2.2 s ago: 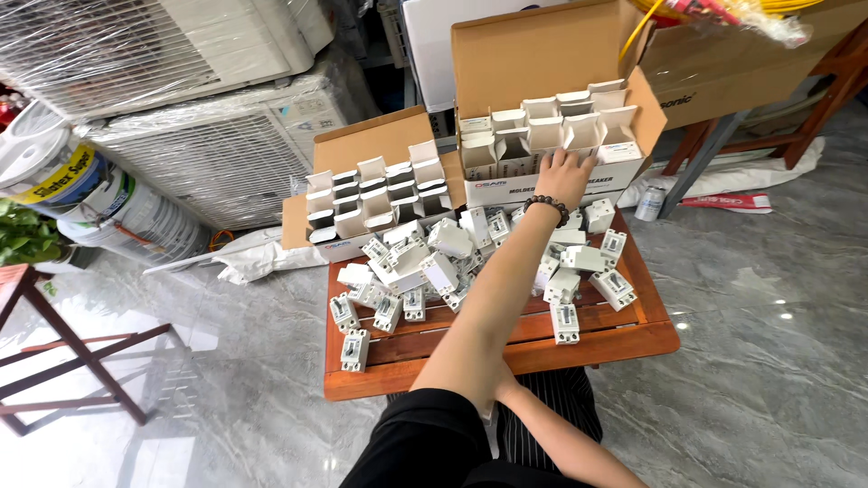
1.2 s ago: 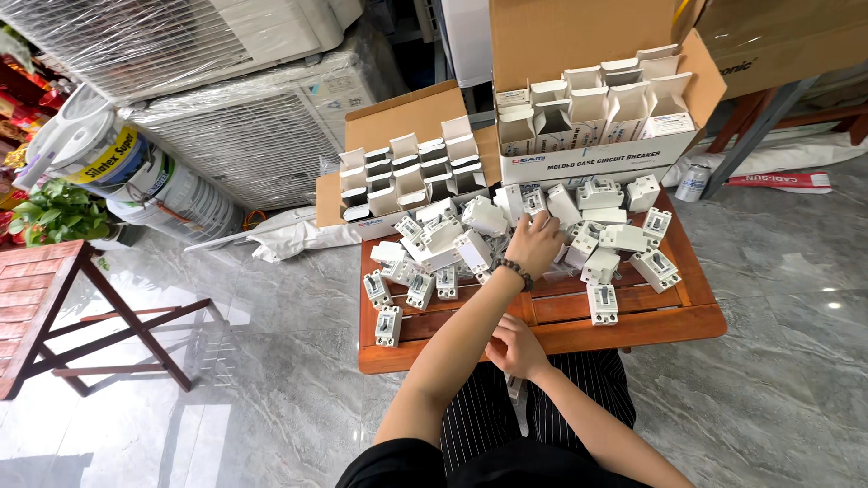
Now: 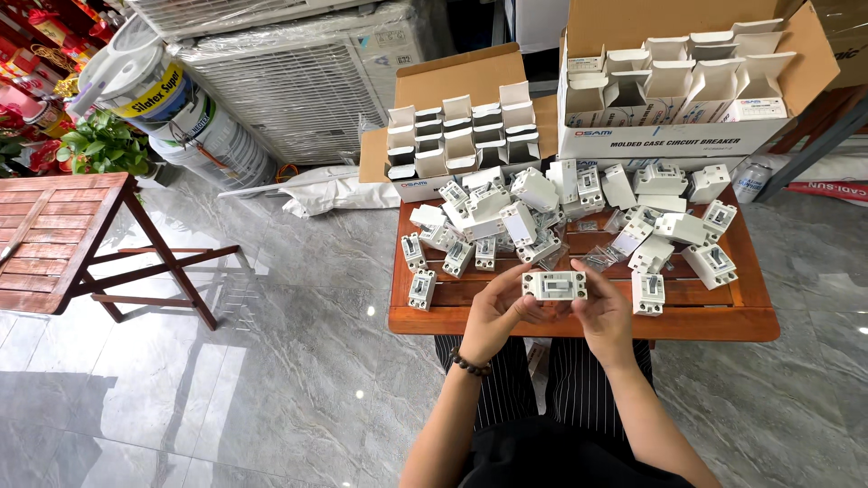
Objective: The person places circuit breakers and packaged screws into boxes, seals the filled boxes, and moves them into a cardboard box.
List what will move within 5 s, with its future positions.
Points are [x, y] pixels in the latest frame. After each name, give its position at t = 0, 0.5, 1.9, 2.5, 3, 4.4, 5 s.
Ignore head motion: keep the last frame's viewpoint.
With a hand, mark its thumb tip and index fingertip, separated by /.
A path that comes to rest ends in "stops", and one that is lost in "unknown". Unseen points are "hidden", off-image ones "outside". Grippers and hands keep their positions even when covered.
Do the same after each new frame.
white circuit breaker: [555, 285] [557, 287] [578, 312] [569, 299] [574, 303] [569, 295] [556, 293]
left hand: [531, 296]/[529, 264] [539, 302]/[532, 272] [568, 327]/[561, 273] [566, 312]/[559, 280] [577, 316]/[568, 285] [565, 310]/[544, 286] [570, 299]/[566, 274]
right hand: [571, 301]/[578, 262] [573, 303]/[580, 256] [606, 290]/[582, 293] [565, 296]/[575, 277] [604, 293]/[580, 282] [596, 295]/[591, 265] [567, 303]/[575, 277]

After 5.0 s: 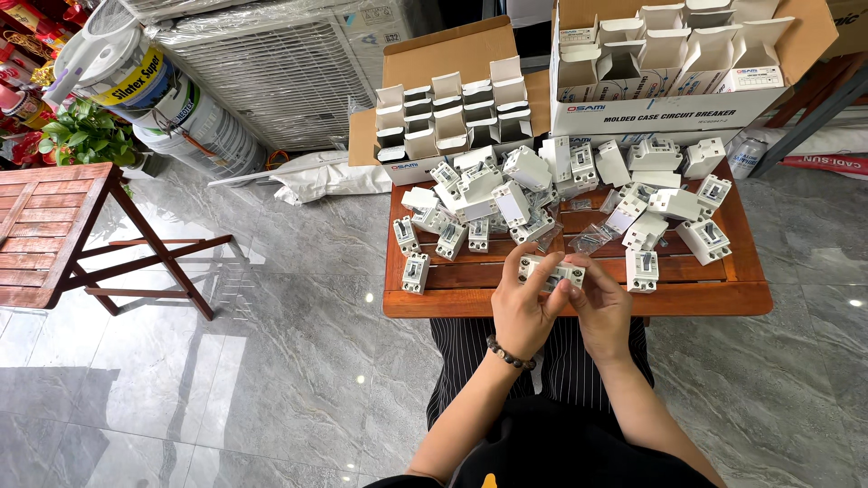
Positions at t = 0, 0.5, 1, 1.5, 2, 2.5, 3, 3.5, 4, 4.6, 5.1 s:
white circuit breaker: [552, 274] [569, 276] [569, 278] [559, 271] [563, 266] [554, 269] [559, 277] [561, 280] [550, 272] [557, 273] [542, 276]
left hand: [566, 279]/[562, 253] [546, 287]/[544, 249] [537, 288]/[539, 254] [523, 270]/[533, 256] [530, 278]/[528, 248] [552, 279]/[530, 243] [562, 300]/[538, 248] [563, 298]/[543, 258] [554, 287]/[529, 245] [541, 282]/[531, 247] [528, 288]/[525, 260]
right hand: [563, 283]/[571, 256] [591, 282]/[596, 248] [601, 271]/[593, 257] [598, 283]/[589, 250] [591, 282]/[594, 251] [570, 291]/[585, 270] [595, 274]/[570, 271] [579, 286]/[566, 273] [587, 280]/[576, 262] [579, 290]/[575, 259] [557, 295]/[568, 263]

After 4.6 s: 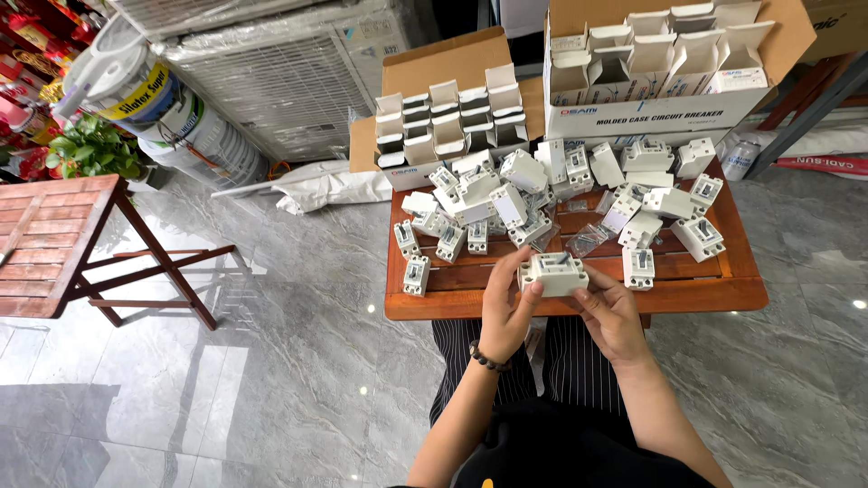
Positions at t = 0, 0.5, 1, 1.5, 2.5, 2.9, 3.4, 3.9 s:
white circuit breaker: [553, 274] [540, 278] [525, 266] [520, 261] [526, 258] [523, 259] [523, 267] [539, 260]
small white open-flap box: [610, 76] [610, 76] [610, 76] [610, 76] [610, 63] [647, 65] [573, 248] [568, 256]
left hand: [537, 282]/[528, 248] [526, 290]/[523, 263] [513, 279]/[508, 253] [501, 279]/[499, 249] [507, 273]/[508, 253] [514, 275]/[508, 248] [518, 282]/[506, 262] [544, 282]/[533, 253]
right hand: [576, 290]/[571, 260] [555, 297]/[565, 265] [530, 308]/[542, 270] [533, 294]/[536, 270] [635, 62]/[639, 51] [687, 67]/[693, 54] [592, 244]/[595, 237] [568, 270]/[583, 253]

